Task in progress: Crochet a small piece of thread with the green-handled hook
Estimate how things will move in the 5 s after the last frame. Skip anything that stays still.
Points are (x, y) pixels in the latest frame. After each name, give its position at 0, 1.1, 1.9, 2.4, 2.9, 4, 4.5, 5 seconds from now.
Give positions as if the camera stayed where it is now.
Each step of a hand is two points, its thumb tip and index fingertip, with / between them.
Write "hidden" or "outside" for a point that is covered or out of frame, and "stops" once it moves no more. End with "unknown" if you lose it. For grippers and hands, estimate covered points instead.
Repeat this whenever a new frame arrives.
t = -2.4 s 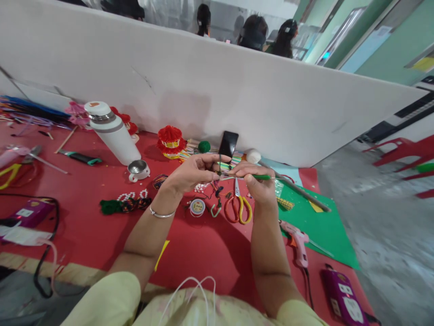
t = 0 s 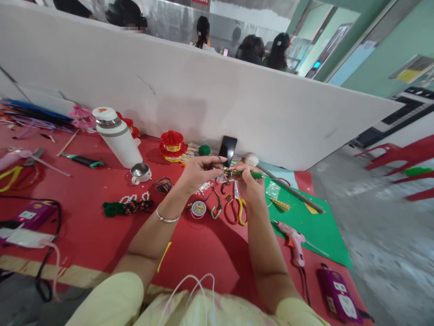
green-handled crochet hook: (252, 175) (255, 183) (248, 183) (248, 182) (250, 175) stops
right hand: (243, 170)/(237, 170) (240, 185)/(236, 178) (231, 177)/(228, 170) (232, 177)/(230, 171) (247, 171)/(239, 170) (239, 169)/(231, 169) (238, 168)/(229, 166) (247, 167)/(231, 170)

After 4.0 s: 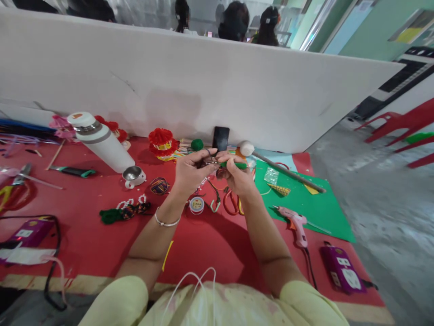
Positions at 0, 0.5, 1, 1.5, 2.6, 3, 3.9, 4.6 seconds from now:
green-handled crochet hook: (237, 165) (237, 164) (237, 164) (239, 165) (241, 166) (241, 167) (236, 184) (236, 189)
small multicolored crochet thread piece: (213, 161) (216, 164) (215, 167) (216, 168) (217, 169) (218, 169) (216, 164) (221, 165)
left hand: (223, 166)/(217, 151) (217, 168)/(216, 153) (217, 170)/(217, 158) (218, 172)/(219, 161) (216, 172)/(217, 165) (216, 173)/(217, 164) (218, 162)/(215, 153) (222, 163)/(220, 154)
right hand: (228, 160)/(220, 162) (227, 160)/(219, 158) (235, 157)/(221, 163) (239, 156)/(228, 169) (249, 150)/(232, 171) (249, 149)/(231, 171) (219, 175)/(218, 176) (217, 182)/(217, 174)

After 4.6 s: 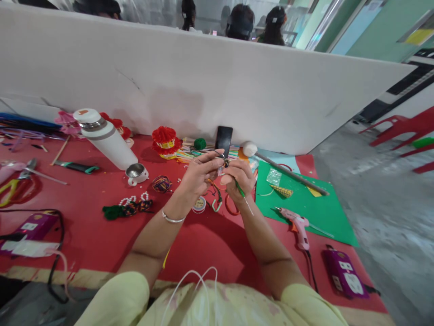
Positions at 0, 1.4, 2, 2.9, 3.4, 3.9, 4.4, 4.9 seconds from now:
green-handled crochet hook: (239, 188) (253, 176) (240, 184) (242, 179) (244, 177) stops
small multicolored crochet thread piece: (225, 164) (225, 169) (223, 161) (223, 167) (220, 165) (220, 167) (218, 167) (216, 168)
left hand: (226, 162)/(224, 153) (223, 170)/(222, 164) (226, 162)/(223, 152) (223, 165)/(223, 158) (218, 163)/(219, 156) (217, 165)/(219, 157) (216, 164)/(216, 159) (214, 165)/(215, 159)
right hand: (221, 181)/(220, 173) (240, 176)/(227, 178) (221, 174)/(220, 172) (222, 178)/(225, 167) (222, 173)/(222, 168) (222, 176)/(222, 169) (223, 178)/(222, 170) (223, 180)/(222, 172)

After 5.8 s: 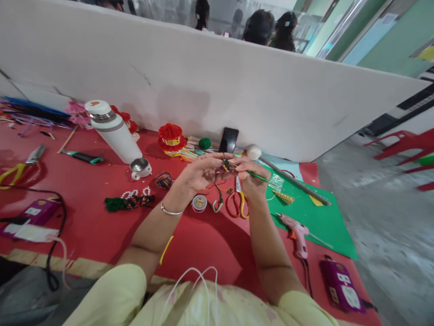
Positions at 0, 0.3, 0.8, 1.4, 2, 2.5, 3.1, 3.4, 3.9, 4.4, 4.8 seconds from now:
green-handled crochet hook: (254, 175) (254, 175) (253, 178) (248, 181) (252, 180) (255, 181) (257, 179) (259, 181) (257, 172) (252, 185) (258, 174)
left hand: (223, 163)/(230, 157) (225, 163)/(226, 153) (227, 162)/(224, 151) (226, 160)/(224, 150) (225, 161)/(224, 151) (223, 162)/(225, 152) (221, 169)/(229, 159) (220, 169)/(230, 158) (220, 168)/(227, 159) (221, 165)/(225, 155) (220, 165)/(223, 157)
right hand: (238, 176)/(237, 170) (235, 176)/(234, 170) (231, 177)/(232, 169) (228, 175)/(229, 170) (229, 180)/(231, 170) (230, 181)/(231, 172) (238, 184)/(233, 177) (235, 185)/(233, 178) (241, 167)/(236, 169) (228, 179)/(226, 175) (241, 166)/(236, 168)

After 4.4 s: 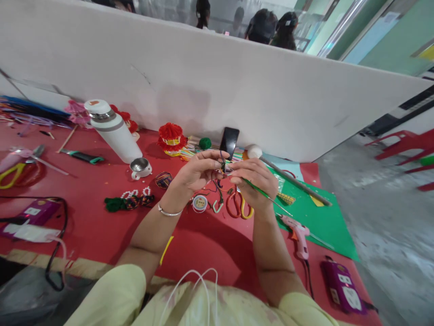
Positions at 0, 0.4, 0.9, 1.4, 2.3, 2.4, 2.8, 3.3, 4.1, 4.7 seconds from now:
green-handled crochet hook: (254, 186) (260, 175) (255, 174) (255, 172) (243, 185) (245, 186) (252, 181) (258, 178) (255, 180) (250, 178)
left hand: (222, 166)/(226, 156) (221, 165)/(224, 157) (229, 163)/(230, 155) (225, 161)/(227, 144) (234, 164)/(228, 142) (232, 163)/(230, 145) (230, 164)/(232, 151) (227, 166)/(231, 153) (227, 163)/(229, 146) (231, 160)/(225, 139)
right hand: (229, 180)/(228, 176) (242, 167)/(237, 169) (235, 168)/(232, 166) (239, 168)/(234, 166) (226, 171)/(228, 165) (227, 173)/(229, 168) (230, 178)/(230, 169) (240, 182)/(235, 173) (235, 179)/(231, 170) (234, 173)/(232, 167)

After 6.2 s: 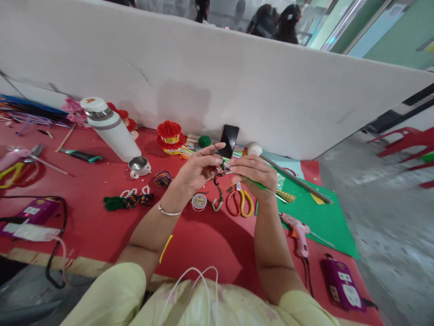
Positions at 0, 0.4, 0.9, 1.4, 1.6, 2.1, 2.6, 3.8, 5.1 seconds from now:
green-handled crochet hook: (255, 182) (262, 173) (261, 169) (261, 174) (260, 169) (256, 182) (250, 184) (255, 163) (254, 166)
left hand: (221, 161)/(225, 142) (223, 168)/(230, 151) (224, 167)/(228, 150) (222, 165)/(226, 149) (223, 166)/(226, 150) (223, 160)/(224, 148) (223, 158)/(221, 145) (227, 161)/(225, 152) (230, 160)/(226, 151)
right hand: (229, 181)/(231, 170) (245, 169)/(236, 169) (244, 160)/(235, 166) (239, 165)/(234, 166) (243, 160)/(236, 166) (230, 176)/(228, 169) (226, 176)/(224, 169) (247, 154)/(238, 157) (241, 158)/(234, 159)

